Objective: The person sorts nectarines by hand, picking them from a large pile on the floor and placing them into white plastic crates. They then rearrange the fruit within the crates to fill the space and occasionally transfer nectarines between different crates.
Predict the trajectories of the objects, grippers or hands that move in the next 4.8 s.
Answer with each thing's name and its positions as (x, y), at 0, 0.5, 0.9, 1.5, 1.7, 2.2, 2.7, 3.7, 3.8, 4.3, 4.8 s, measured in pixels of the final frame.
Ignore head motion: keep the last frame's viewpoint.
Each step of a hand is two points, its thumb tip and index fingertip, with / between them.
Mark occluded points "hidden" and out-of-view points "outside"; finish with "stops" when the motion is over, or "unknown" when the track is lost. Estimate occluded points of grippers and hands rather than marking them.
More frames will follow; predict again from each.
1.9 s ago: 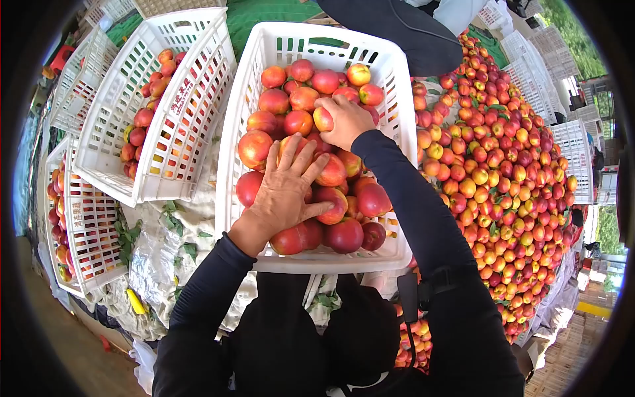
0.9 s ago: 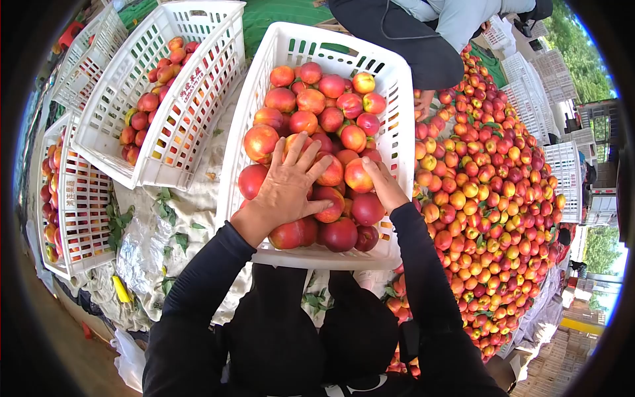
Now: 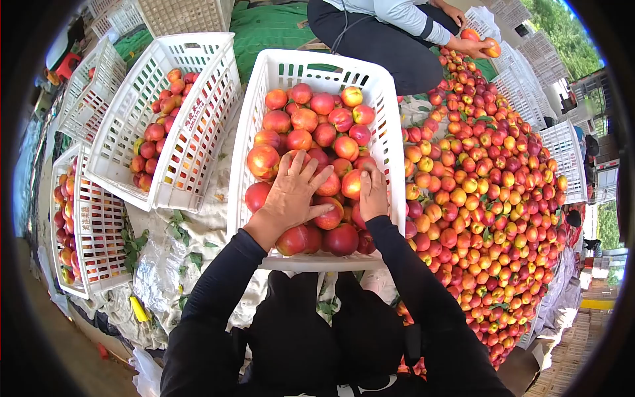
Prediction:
orange-red nectarine with yellow patch: (346, 148) (346, 148) (346, 148) (362, 158) (360, 162) (358, 160) hidden hidden hidden hidden hidden
speckled orange nectarine: hidden (327, 136) (327, 136) (327, 136) (327, 136) (327, 136) (330, 144) (336, 152) stops
yellow-orange nectarine: hidden (325, 111) (325, 111) (325, 111) (325, 111) (325, 111) (325, 111) (299, 114) (293, 123) (317, 125) (320, 125)
left hand: (329, 207)/(328, 167) (342, 216)/(360, 176) (341, 217)/(355, 177) (341, 217)/(354, 177) (340, 217)/(352, 176) (328, 190)/(328, 161) (326, 191)/(325, 162) (337, 181)/(331, 140) stops
right hand: (364, 172)/(367, 165) (360, 177)/(364, 164) (347, 139)/(356, 116) (360, 160)/(362, 139) (361, 160)/(360, 142) (353, 155)/(357, 136) (326, 149)/(333, 130) (295, 126)/(297, 102) (289, 134)/(290, 110) (315, 124)/(314, 110) (312, 127)/(320, 111)

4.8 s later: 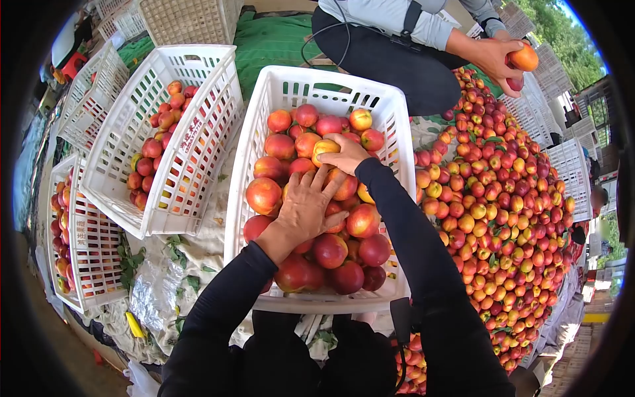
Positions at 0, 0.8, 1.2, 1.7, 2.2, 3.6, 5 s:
orange-red nectarine with yellow patch: hidden hidden hidden (380, 177) (375, 177) (371, 193) (371, 193)
yellow-orange nectarine: (326, 153) (350, 151) (346, 155) (349, 155) (349, 155) (349, 154) (374, 158)
left hand: (343, 214)/(342, 170) (343, 213)/(345, 170) (341, 211)/(345, 170) (346, 214)/(344, 170) (358, 224)/(345, 169) (373, 224)/(373, 178) unknown
right hand: (318, 156)/(327, 136) (347, 156)/(358, 135) (344, 158)/(351, 141) (370, 219)/(367, 207) (371, 169)/(378, 158) (342, 162)/(356, 141) (369, 165)/(373, 143)

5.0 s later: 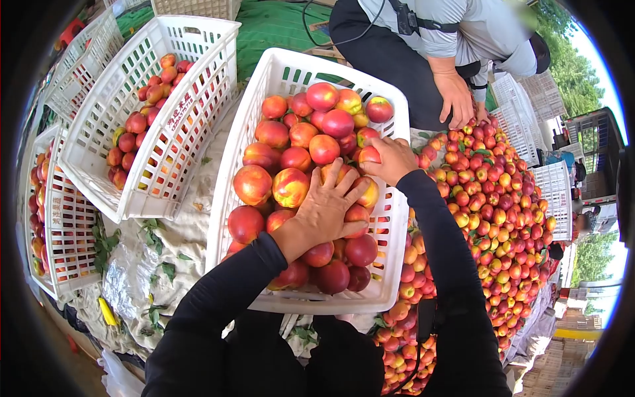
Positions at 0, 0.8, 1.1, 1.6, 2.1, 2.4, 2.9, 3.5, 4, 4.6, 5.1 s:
yellow-orange nectarine: (370, 157) hidden hidden hidden (355, 153) stops
crimson and yellow nectarine: (337, 123) (337, 123) (337, 123) (337, 123) (342, 115) (280, 139) (280, 135) (285, 141) stops
red-orange nectarine: (322, 96) (322, 96) (322, 96) (322, 96) (322, 96) (322, 96) (322, 96) (304, 87) (270, 107) (267, 110) (267, 112)
right hand: (364, 164)/(370, 142) (314, 159)/(321, 132) (326, 148)/(329, 130) (319, 155)/(324, 130) (326, 116)/(346, 98) (280, 154)/(269, 127) (273, 141)/(278, 117) (296, 87)/(312, 70) (258, 113)/(276, 92) (256, 120)/(279, 97) (263, 115)/(272, 93)

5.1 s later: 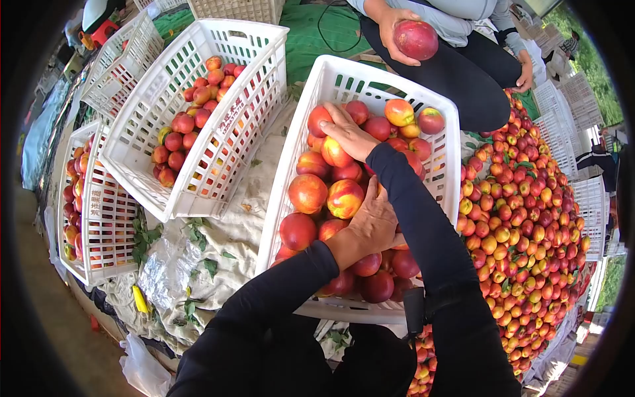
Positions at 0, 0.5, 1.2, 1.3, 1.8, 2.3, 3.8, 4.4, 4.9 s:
yellow nectarine with red blush: (399, 112) (399, 112) (397, 110) (395, 111) (361, 114) (356, 120) (341, 94) stops
dark red nectarine: (431, 121) (431, 121) (431, 121) (431, 121) (431, 121) (431, 121) (431, 121) (382, 113) (367, 126)
left hand: (409, 237)/(409, 196) (404, 230)/(405, 194) (336, 132)/(334, 109) (336, 132)/(334, 109) (338, 133)/(335, 108) (343, 129)/(338, 107) (345, 129)/(337, 109) (345, 129)/(337, 114) (357, 133)/(371, 109)
right hand: (319, 124)/(326, 101) (326, 116)/(325, 104) (395, 113)/(395, 96) (391, 119)/(392, 98) (359, 114)/(363, 99) (348, 126)/(362, 106) (374, 96)/(374, 87) (382, 109)/(390, 98) (354, 132)/(366, 110)

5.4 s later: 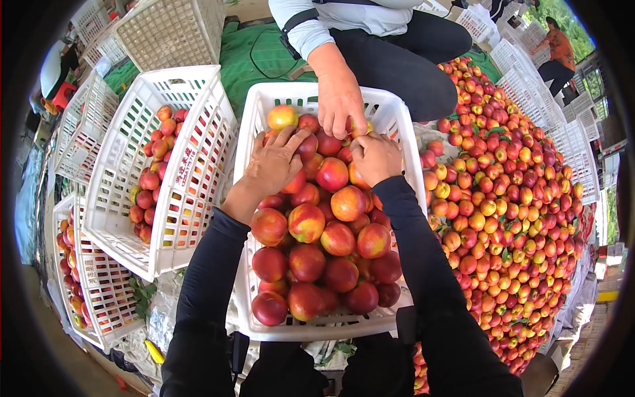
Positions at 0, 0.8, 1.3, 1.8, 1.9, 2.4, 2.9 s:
red nectarine with yellow top: hidden (327, 113) (336, 144) (334, 149) (332, 148) (338, 150) (338, 150)
left hand: (294, 157)/(306, 128) (295, 157)/(305, 128) (294, 157)/(305, 128) (301, 158)/(309, 129) (320, 157)/(322, 126) (333, 174)/(334, 137) (331, 176)/(334, 141)
right hand: (356, 145)/(355, 145) (317, 123)/(336, 100) (330, 152)/(340, 127) (331, 157)/(336, 134) (333, 151)/(338, 131) (346, 222)/(355, 187) (390, 252)/(390, 232)

